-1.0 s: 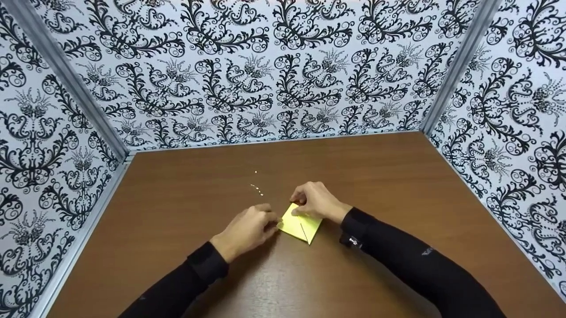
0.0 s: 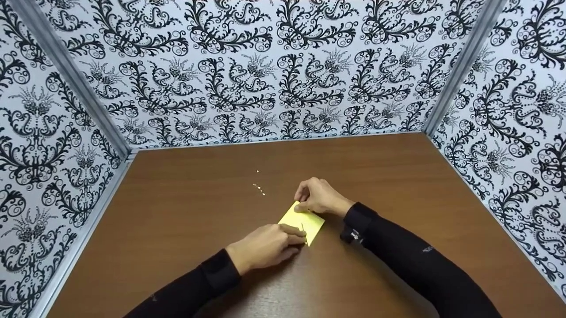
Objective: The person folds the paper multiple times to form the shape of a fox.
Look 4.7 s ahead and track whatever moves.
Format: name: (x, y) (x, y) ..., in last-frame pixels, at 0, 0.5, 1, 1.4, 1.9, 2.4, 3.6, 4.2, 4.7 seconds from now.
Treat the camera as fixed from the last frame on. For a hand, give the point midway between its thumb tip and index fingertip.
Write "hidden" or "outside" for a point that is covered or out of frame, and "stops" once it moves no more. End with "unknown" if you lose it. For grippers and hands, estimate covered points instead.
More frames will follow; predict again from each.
folded yellow paper: (302, 222) (299, 211) (297, 181) (292, 188) (294, 206) (295, 214) stops
left hand: (303, 249) (300, 240) (290, 218) (272, 206) (267, 203) (274, 212) (291, 228) (292, 233) (294, 233)
right hand: (298, 209) (298, 195) (302, 173) (302, 191) (301, 220) (300, 237) (306, 226) (304, 234) (309, 220)

